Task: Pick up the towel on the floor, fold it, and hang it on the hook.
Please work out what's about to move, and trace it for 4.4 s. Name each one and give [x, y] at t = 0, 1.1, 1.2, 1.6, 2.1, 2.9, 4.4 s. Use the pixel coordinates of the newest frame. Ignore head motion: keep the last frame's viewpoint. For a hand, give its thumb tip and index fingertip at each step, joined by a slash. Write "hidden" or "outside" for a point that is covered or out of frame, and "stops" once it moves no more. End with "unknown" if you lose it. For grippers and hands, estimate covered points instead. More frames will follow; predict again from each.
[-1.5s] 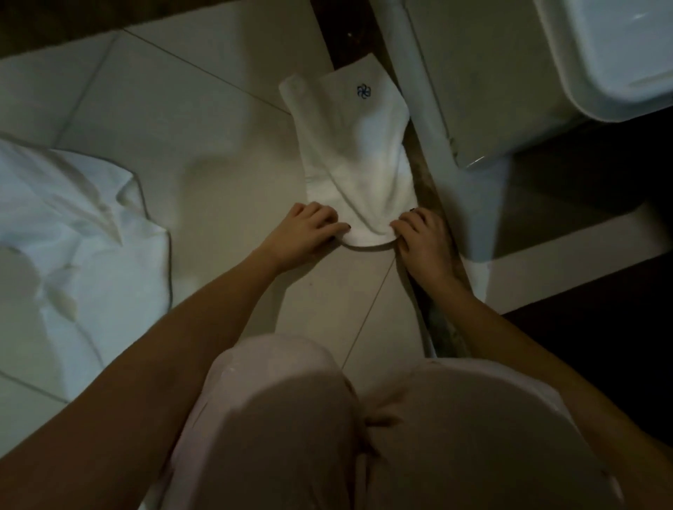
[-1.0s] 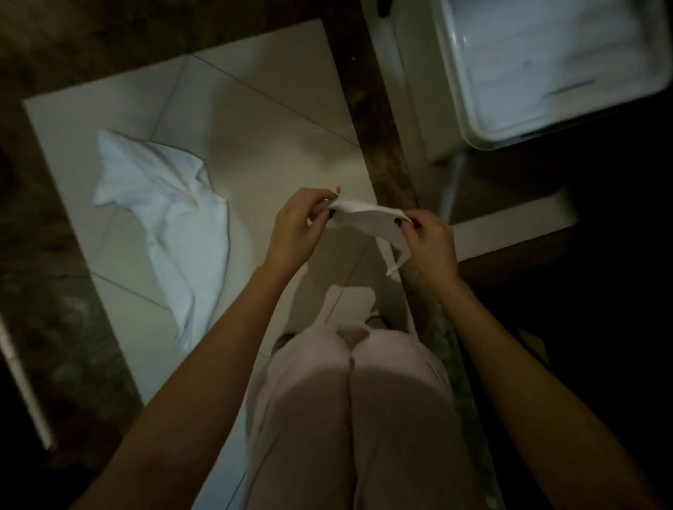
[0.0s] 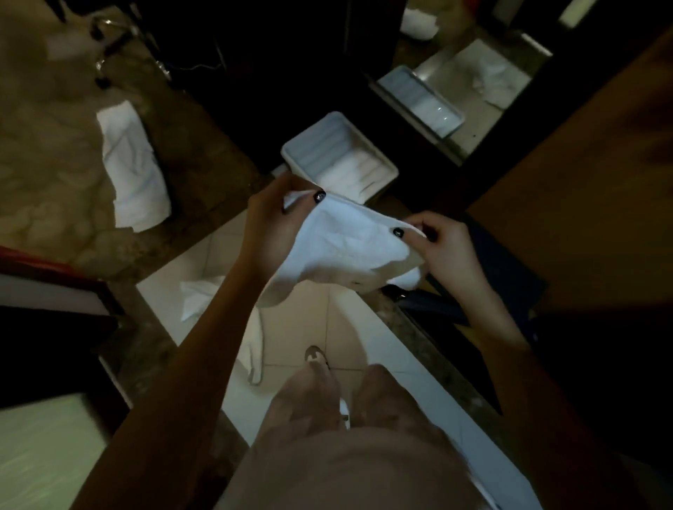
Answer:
small white towel with blue logo: [345, 246] outside outside outside outside outside outside
left hand: [321, 197]/[321, 196] outside outside outside outside outside outside
right hand: [401, 234]/[400, 235] outside outside outside outside outside outside

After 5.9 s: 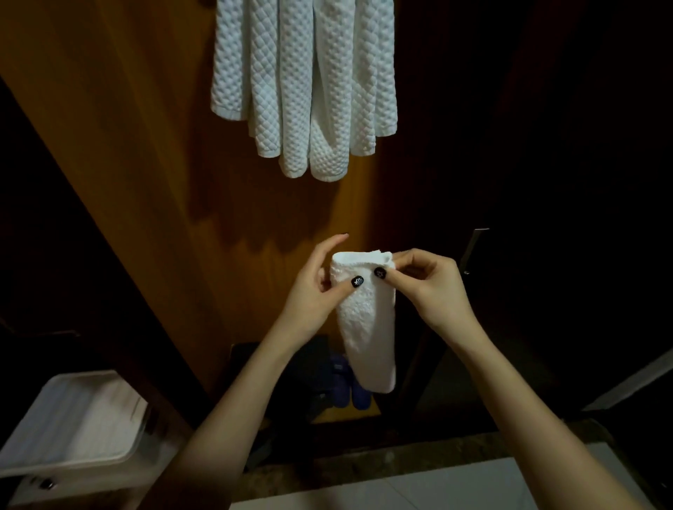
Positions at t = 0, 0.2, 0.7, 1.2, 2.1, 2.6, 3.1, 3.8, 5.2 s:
small white towel with blue logo: [367, 319] [372, 326] [365, 326] [362, 322] [395, 232] [397, 219] [405, 236] [401, 253] [403, 84]
left hand: [360, 278]/[350, 233] [363, 270]/[355, 230] [355, 256]/[359, 243] [358, 246]/[345, 207] [378, 184]/[374, 144] [368, 159]/[357, 126] [368, 176]/[369, 148] [375, 197]/[358, 160] [287, 58]/[289, 19]
right hand: [379, 272]/[382, 273] [383, 267]/[385, 271] [384, 267]/[386, 264] [383, 248]/[390, 251] [406, 247]/[408, 240] [431, 253]/[410, 274] [427, 249]/[431, 260] [439, 273]/[428, 306] [526, 86]/[531, 96]

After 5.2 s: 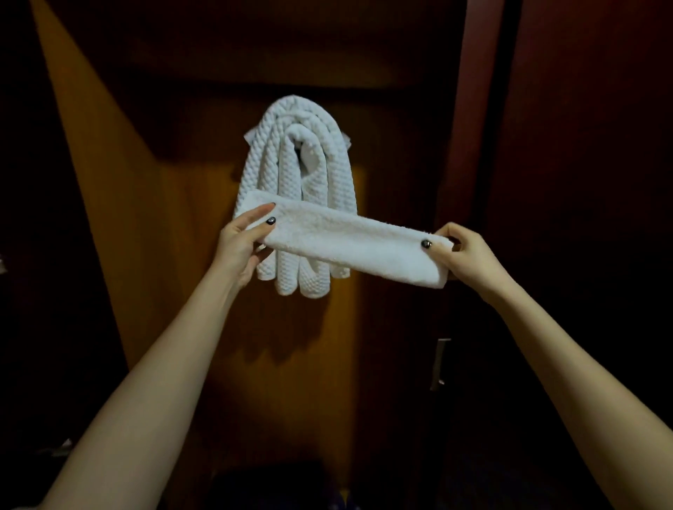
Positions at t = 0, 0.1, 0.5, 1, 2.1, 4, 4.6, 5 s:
small white towel with blue logo: [347, 240] [341, 222] [322, 162] [301, 77] [298, 109] stops
left hand: [274, 225]/[276, 207] [265, 209]/[266, 196] [234, 165]/[243, 142] [216, 80]/[224, 66] unknown
right hand: [425, 241]/[430, 247] [424, 217]/[417, 210] [411, 161]/[397, 155] [374, 73]/[368, 57] [353, 109]/[348, 106] [354, 111]/[350, 101] [336, 105]/[330, 110] [331, 103]/[322, 114]

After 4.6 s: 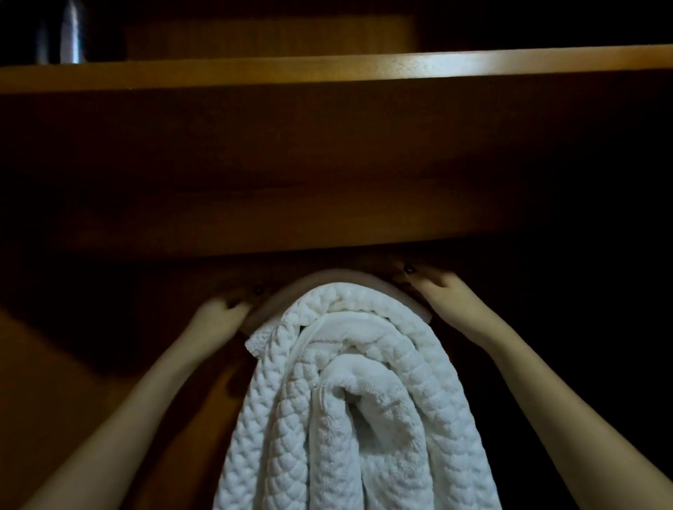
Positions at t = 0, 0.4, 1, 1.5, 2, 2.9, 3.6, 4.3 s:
left hand: [254, 294]/[261, 286] [272, 300]/[284, 308] [262, 493]/[267, 419] unknown
right hand: [402, 271]/[391, 277] [393, 269]/[378, 285] [506, 456]/[487, 390] unknown

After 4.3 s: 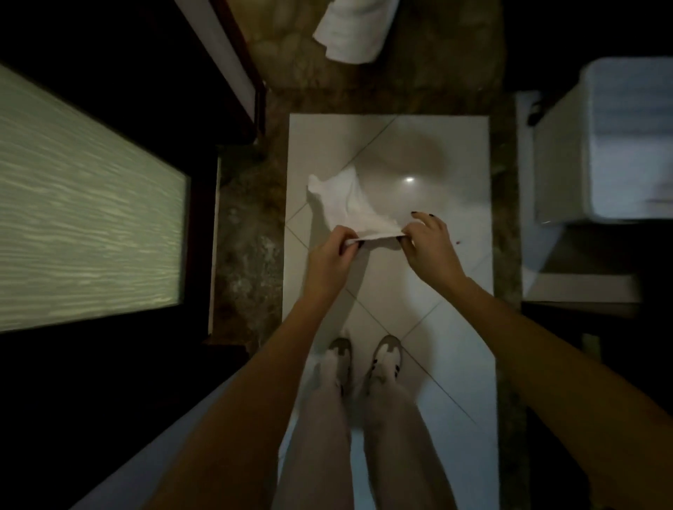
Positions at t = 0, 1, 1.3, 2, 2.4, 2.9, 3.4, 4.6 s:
long plain white towel: [350, 208] outside hidden hidden hidden hidden hidden hidden

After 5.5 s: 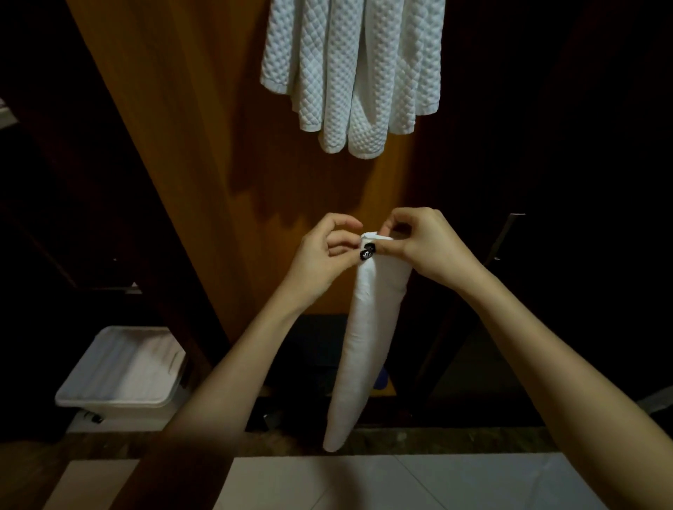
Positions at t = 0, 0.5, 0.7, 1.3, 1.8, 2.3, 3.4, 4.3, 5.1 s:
long plain white towel: [367, 334] [360, 309] [357, 294] [363, 261] [353, 224] [363, 281] [379, 272] [367, 231] [337, 142]
left hand: [366, 252]/[360, 225] [340, 223]/[358, 215] [343, 214]/[352, 190] [356, 136]/[369, 104] [351, 105]/[361, 67] [348, 228]/[344, 215] [374, 268]/[354, 276] [357, 236]/[364, 208] [301, 144]/[313, 133]
right hand: [363, 241]/[378, 242] [372, 218]/[395, 223] [370, 183]/[381, 165] [379, 213]/[367, 196] [355, 191]/[347, 173] [388, 157]/[382, 125] [424, 146]/[417, 109] [464, 166]/[443, 172] [435, 78]/[450, 46]

